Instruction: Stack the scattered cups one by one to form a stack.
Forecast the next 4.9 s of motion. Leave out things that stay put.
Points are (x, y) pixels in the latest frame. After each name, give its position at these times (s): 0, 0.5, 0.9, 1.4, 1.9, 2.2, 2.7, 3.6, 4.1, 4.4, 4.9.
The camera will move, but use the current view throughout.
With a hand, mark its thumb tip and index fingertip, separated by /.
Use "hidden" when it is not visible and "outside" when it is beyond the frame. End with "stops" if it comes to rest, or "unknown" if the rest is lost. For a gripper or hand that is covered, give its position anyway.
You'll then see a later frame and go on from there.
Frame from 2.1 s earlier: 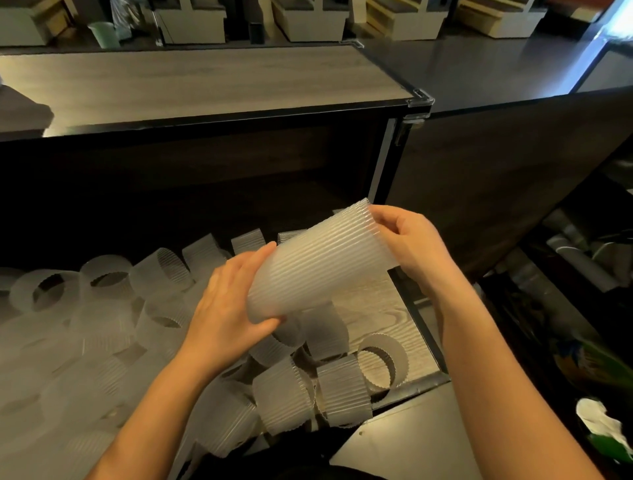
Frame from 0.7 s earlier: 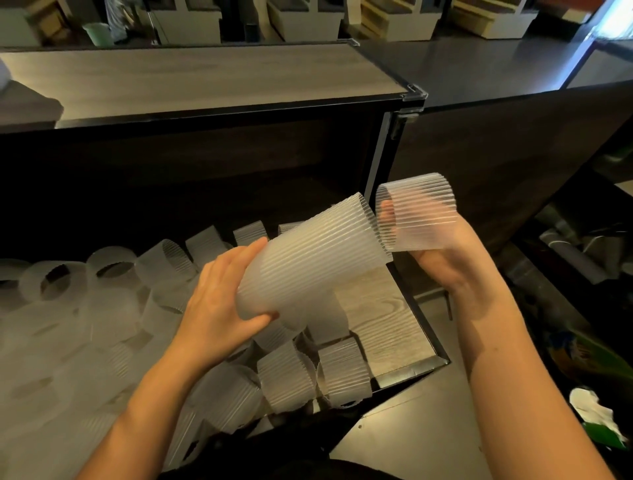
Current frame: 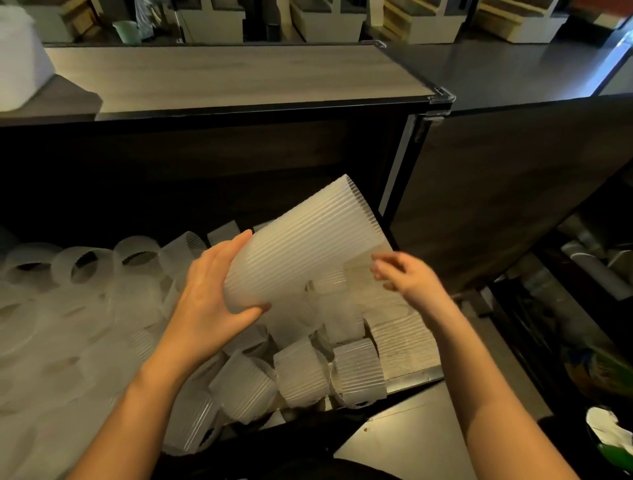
tall stack of ribbed translucent cups: (302, 247) (290, 247) (271, 242) (254, 240) (250, 237) (249, 237) (252, 239) (240, 234) (231, 234) (238, 234) (241, 232)
ribbed translucent cup: (342, 317) (341, 313) (383, 182) (297, 187) hidden hidden hidden hidden hidden hidden hidden
ribbed translucent cup: (330, 280) (330, 280) (330, 280) (330, 280) (330, 280) (327, 269) (362, 154) hidden hidden hidden hidden
ribbed translucent cup: hidden hidden hidden hidden hidden hidden hidden (313, 243) (310, 241) (330, 178) (305, 158)
left hand: (269, 309)/(252, 232) (259, 309)/(239, 232) (239, 307)/(216, 228) (221, 306)/(195, 226) (217, 301)/(188, 223) (215, 301)/(186, 223) (219, 302)/(191, 225) (207, 300)/(173, 222) (197, 302)/(162, 224) (204, 301)/(172, 225) (206, 300)/(176, 222)
right hand: (373, 260)/(366, 257) (352, 293)/(344, 301) (411, 193)/(397, 187) (335, 210)/(320, 199) (340, 246)/(348, 234) (335, 272)/(335, 266) (390, 171)/(373, 156) (332, 221)/(336, 210) (325, 235)/(319, 231) (362, 188)/(350, 179) (349, 180)/(332, 173)

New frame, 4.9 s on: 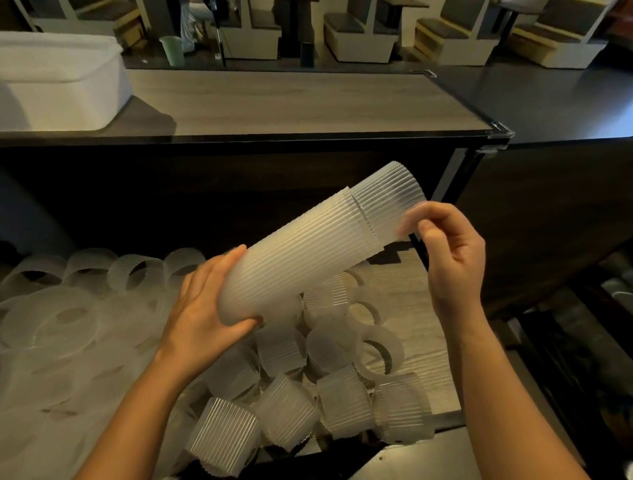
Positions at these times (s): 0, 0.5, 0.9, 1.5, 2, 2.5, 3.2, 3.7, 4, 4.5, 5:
tall stack of ribbed translucent cups: (299, 258) (298, 253) (292, 254) (288, 253) (307, 253) (310, 252) (313, 255) (326, 259) (334, 264) (332, 267) (329, 253)
ribbed translucent cup: (354, 275) (354, 275) (354, 275) (361, 265) (395, 192) hidden hidden hidden hidden hidden hidden
ribbed translucent cup: (365, 309) (365, 309) (365, 309) (365, 309) (365, 309) (365, 309) (437, 210) (394, 228) hidden hidden hidden
ribbed translucent cup: (378, 353) (378, 353) (378, 353) (378, 353) (378, 353) (378, 353) (378, 353) (378, 353) (378, 353) (386, 330) (471, 205)
left hand: (259, 321)/(242, 246) (257, 319)/(239, 243) (254, 321)/(232, 246) (249, 320)/(227, 246) (269, 319)/(248, 242) (267, 316)/(252, 243) (273, 320)/(256, 247) (276, 324)/(262, 250) (279, 328)/(269, 252) (278, 329)/(267, 255) (275, 325)/(266, 250)
right hand: (421, 221)/(405, 213) (379, 234)/(360, 216) (373, 261)/(371, 252) (380, 265)/(382, 255) (400, 205)/(396, 187) (392, 230)/(387, 216) (431, 213)/(425, 208) (392, 214)/(378, 205) (386, 295)/(384, 282) (396, 310)/(386, 306) (473, 198)/(454, 199)

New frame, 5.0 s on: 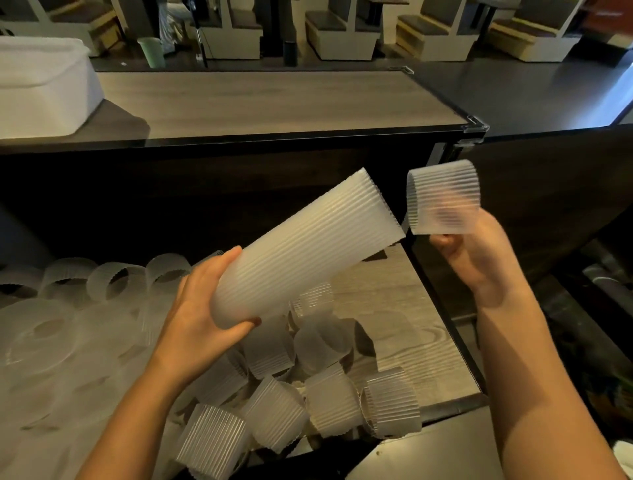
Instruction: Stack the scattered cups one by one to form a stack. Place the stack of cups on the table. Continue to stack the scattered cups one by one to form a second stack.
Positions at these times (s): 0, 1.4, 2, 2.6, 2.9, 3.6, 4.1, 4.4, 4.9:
tall stack of ribbed translucent cups: (307, 251) outside outside outside (141, 98) stops
ribbed translucent cup: (391, 403) (391, 403) (391, 403) (391, 403) (391, 403) (391, 403) (391, 403) (388, 402) (354, 310)
left hand: (259, 326)/(244, 251) (184, 72)/outside (110, 81)/(84, 38) (109, 105)/(92, 66) (106, 123)/(75, 77) (340, 261)/(329, 217) (365, 289)/(363, 250) (360, 296)/(358, 261) (332, 310)/(331, 286)
right hand: (447, 191)/(430, 193) (141, 66)/(177, 2) (96, 64)/(139, 25) (92, 69)/(158, 20) (120, 64)/(166, 5) (368, 270)/(384, 230) (392, 361)/(400, 318) (399, 384)/(398, 348) (376, 335)/(395, 280)

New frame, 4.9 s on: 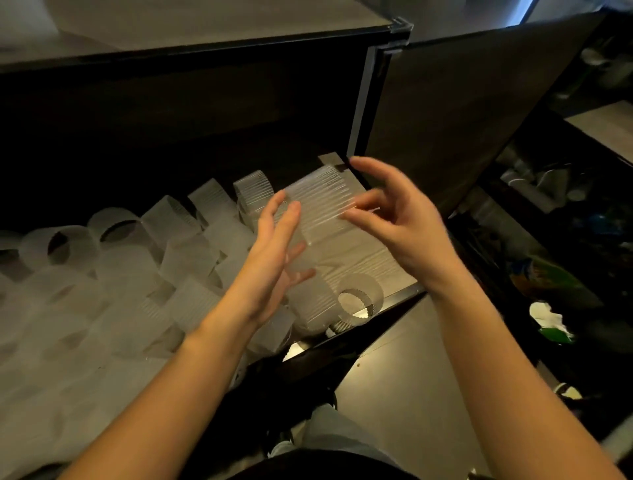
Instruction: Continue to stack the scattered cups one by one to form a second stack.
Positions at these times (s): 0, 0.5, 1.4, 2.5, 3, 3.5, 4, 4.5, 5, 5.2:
ribbed translucent cup: (319, 198) (267, 233) (265, 236) (242, 231) (249, 234) (232, 223) (239, 221) (238, 223) (217, 213) (212, 214)
ribbed translucent cup: (358, 298) (362, 297) (288, 229) hidden hidden hidden hidden hidden hidden hidden
ribbed translucent cup: (315, 304) (315, 304) (315, 304) (303, 196) (266, 225) hidden hidden hidden hidden hidden
ribbed translucent cup: hidden hidden hidden (298, 307) (298, 307) (321, 302) (324, 201) (273, 213) hidden hidden
ribbed translucent cup: hidden hidden hidden (283, 273) (283, 273) (283, 273) (283, 273) (283, 273) (296, 269) (298, 272)
left hand: (300, 200)/(294, 191) (258, 205)/(270, 206) (262, 213)/(276, 205) (230, 213)/(251, 203) (237, 217)/(251, 202) (219, 203)/(234, 194) (224, 205)/(239, 194) (223, 207)/(246, 194) (197, 200)/(223, 189) (191, 201)/(216, 188)
right hand: (342, 214)/(351, 159) (362, 282)/(367, 261) (293, 219)/(281, 215) (330, 204)/(331, 177) (293, 233)/(283, 211) (334, 282)/(331, 278) (340, 185)/(327, 180) (271, 203)/(261, 202) (307, 260)/(317, 254) (314, 248)/(321, 252)

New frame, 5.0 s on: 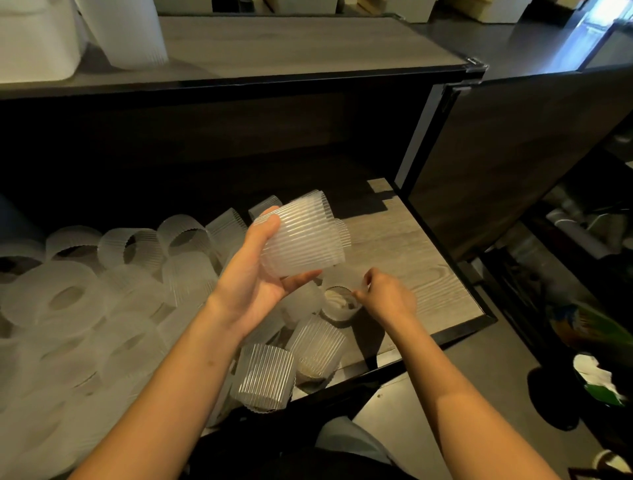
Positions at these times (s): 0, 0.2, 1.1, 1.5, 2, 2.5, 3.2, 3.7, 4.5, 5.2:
ribbed translucent cup: (301, 236) (295, 236) (304, 231) (304, 234) (296, 231) (286, 228) (287, 226) (303, 224) (288, 213) (271, 212)
ribbed translucent cup: (341, 292) (343, 295) (403, 197) (331, 224) hidden hidden hidden hidden hidden hidden
ribbed translucent cup: hidden hidden (342, 292) (342, 292) (344, 293) (389, 198) (346, 208) hidden hidden hidden
ribbed translucent cup: (340, 236) (340, 236) (340, 236) (340, 236) (340, 236) (340, 236) (340, 236) (340, 236) (357, 155) hidden
left hand: (282, 221)/(298, 210) (276, 221)/(291, 209) (281, 217)/(300, 202) (285, 220)/(303, 209) (274, 218)/(293, 205) (261, 214)/(271, 198) (267, 214)/(273, 193) (279, 209)/(274, 196) (262, 198)/(254, 191) (243, 199)/(235, 192)
right hand: (356, 284)/(366, 280) (364, 274)/(369, 278) (395, 199)/(392, 209) (340, 218)/(325, 216) (357, 282)/(366, 273) (387, 208)/(379, 208) (336, 214)/(327, 212) (357, 207)/(353, 197) (372, 171)/(358, 168) (329, 191)/(323, 182)

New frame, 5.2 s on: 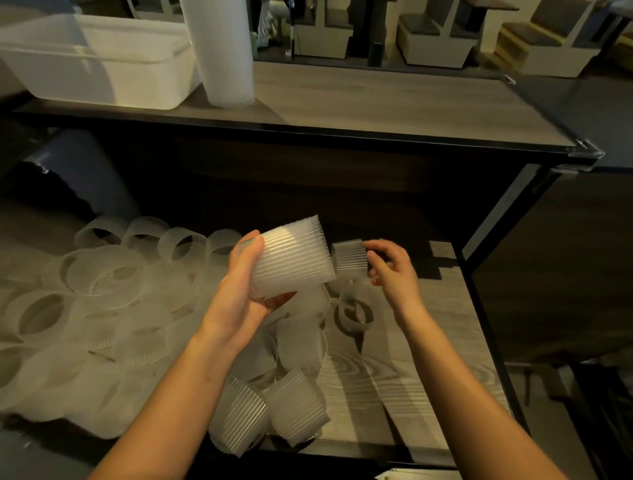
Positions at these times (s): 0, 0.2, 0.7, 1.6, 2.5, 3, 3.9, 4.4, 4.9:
ribbed translucent cup: (290, 257) (287, 257) (295, 254) (294, 249) (297, 247) (291, 245) (284, 246) (275, 250) (263, 250)
ribbed translucent cup: (349, 257) (347, 259) (358, 223) hidden hidden hidden hidden hidden hidden
ribbed translucent cup: (354, 310) (354, 310) (354, 310) (353, 317) (351, 226) hidden hidden hidden hidden
ribbed translucent cup: hidden hidden (346, 274) (346, 274) (346, 274) (344, 278) (348, 217) hidden hidden
left hand: (263, 240)/(265, 229) (259, 240)/(263, 229) (269, 238)/(271, 227) (266, 231)/(263, 223) (270, 234)/(270, 223) (259, 232)/(260, 222) (251, 233)/(252, 222) (237, 240)/(241, 226) (221, 242)/(229, 228)
right hand: (365, 248)/(361, 238) (356, 264)/(347, 258) (382, 241)/(392, 215) (350, 330)/(348, 305) (366, 249)/(351, 251) (348, 275)/(348, 251) (370, 243)/(363, 239) (347, 269)/(345, 241) (318, 288)/(312, 282)

